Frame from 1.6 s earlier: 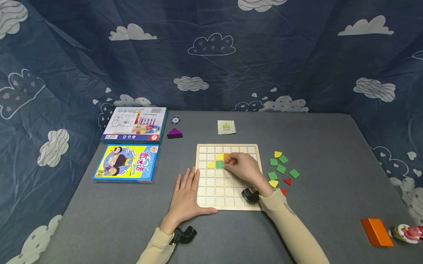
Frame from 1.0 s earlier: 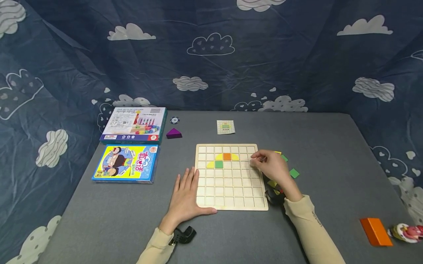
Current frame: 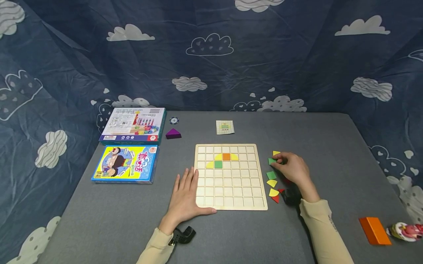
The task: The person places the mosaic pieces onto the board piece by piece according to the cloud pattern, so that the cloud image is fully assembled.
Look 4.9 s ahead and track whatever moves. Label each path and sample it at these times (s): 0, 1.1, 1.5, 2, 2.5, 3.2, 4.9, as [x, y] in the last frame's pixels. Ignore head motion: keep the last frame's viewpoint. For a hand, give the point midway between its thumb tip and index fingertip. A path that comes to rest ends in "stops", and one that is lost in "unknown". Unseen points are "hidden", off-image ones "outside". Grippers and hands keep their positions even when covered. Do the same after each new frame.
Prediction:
green square tile: [272, 161] [270, 163] [265, 161] [247, 164] [233, 163] [227, 164] [227, 164]
right hand: [278, 161] [276, 163] [270, 161] [254, 164] [240, 161] [234, 162] [236, 163]

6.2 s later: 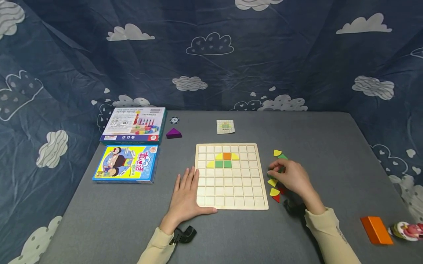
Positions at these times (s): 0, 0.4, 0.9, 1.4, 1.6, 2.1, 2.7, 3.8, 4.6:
green square tile: [271, 176] [272, 174] [272, 173] [272, 173] [272, 174] [270, 170] [250, 169] [236, 164] [236, 164]
right hand: [275, 170] [278, 174] [278, 172] [278, 173] [278, 173] [276, 170] [257, 168] [242, 162] [243, 162]

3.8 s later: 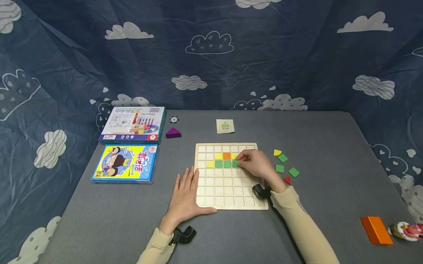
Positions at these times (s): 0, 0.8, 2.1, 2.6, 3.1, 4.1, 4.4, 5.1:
yellow quarter-circle tile: [273, 183] [273, 183] [273, 183] [272, 181] [272, 179] [272, 180] [272, 180] [253, 165]
right hand: [242, 162] [243, 162] [274, 171] [276, 181] [275, 180] [277, 181] [276, 180] [260, 165]

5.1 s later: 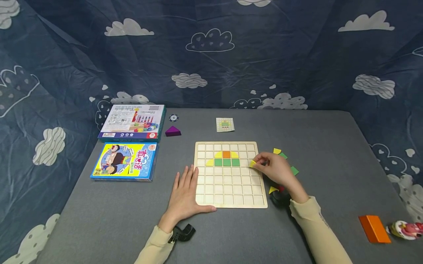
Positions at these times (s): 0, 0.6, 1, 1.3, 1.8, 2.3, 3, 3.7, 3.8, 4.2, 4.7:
yellow quarter-circle tile: [252, 164] [245, 163] stops
right hand: [259, 164] [251, 162] [250, 162] [250, 161] [251, 162] [262, 163] [274, 184] [275, 189] [275, 188] [276, 186] [275, 182]

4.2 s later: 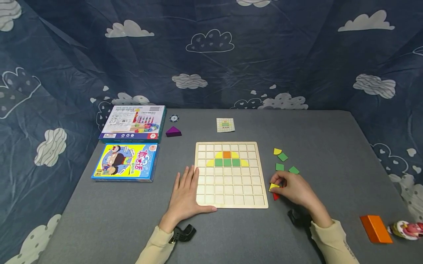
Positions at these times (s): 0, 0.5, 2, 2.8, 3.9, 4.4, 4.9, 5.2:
yellow quarter-circle tile: [274, 186] [271, 183] [214, 170] [210, 170] stops
right hand: [276, 186] [275, 182] [221, 168] [218, 169] [218, 170] [229, 168] [262, 161] [276, 161]

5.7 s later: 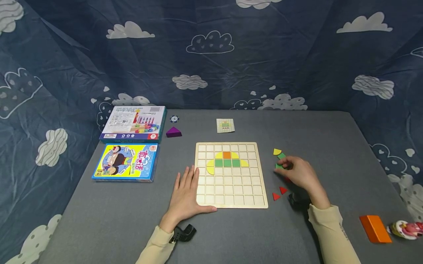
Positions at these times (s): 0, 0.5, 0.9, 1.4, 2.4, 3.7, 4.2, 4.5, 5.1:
green square tile: [279, 166] [279, 168] [279, 168] [278, 169] [232, 171] [218, 171] stops
right hand: [282, 166] [284, 167] [284, 167] [283, 168] [239, 170] [226, 169] [226, 169] [227, 169] [231, 171]

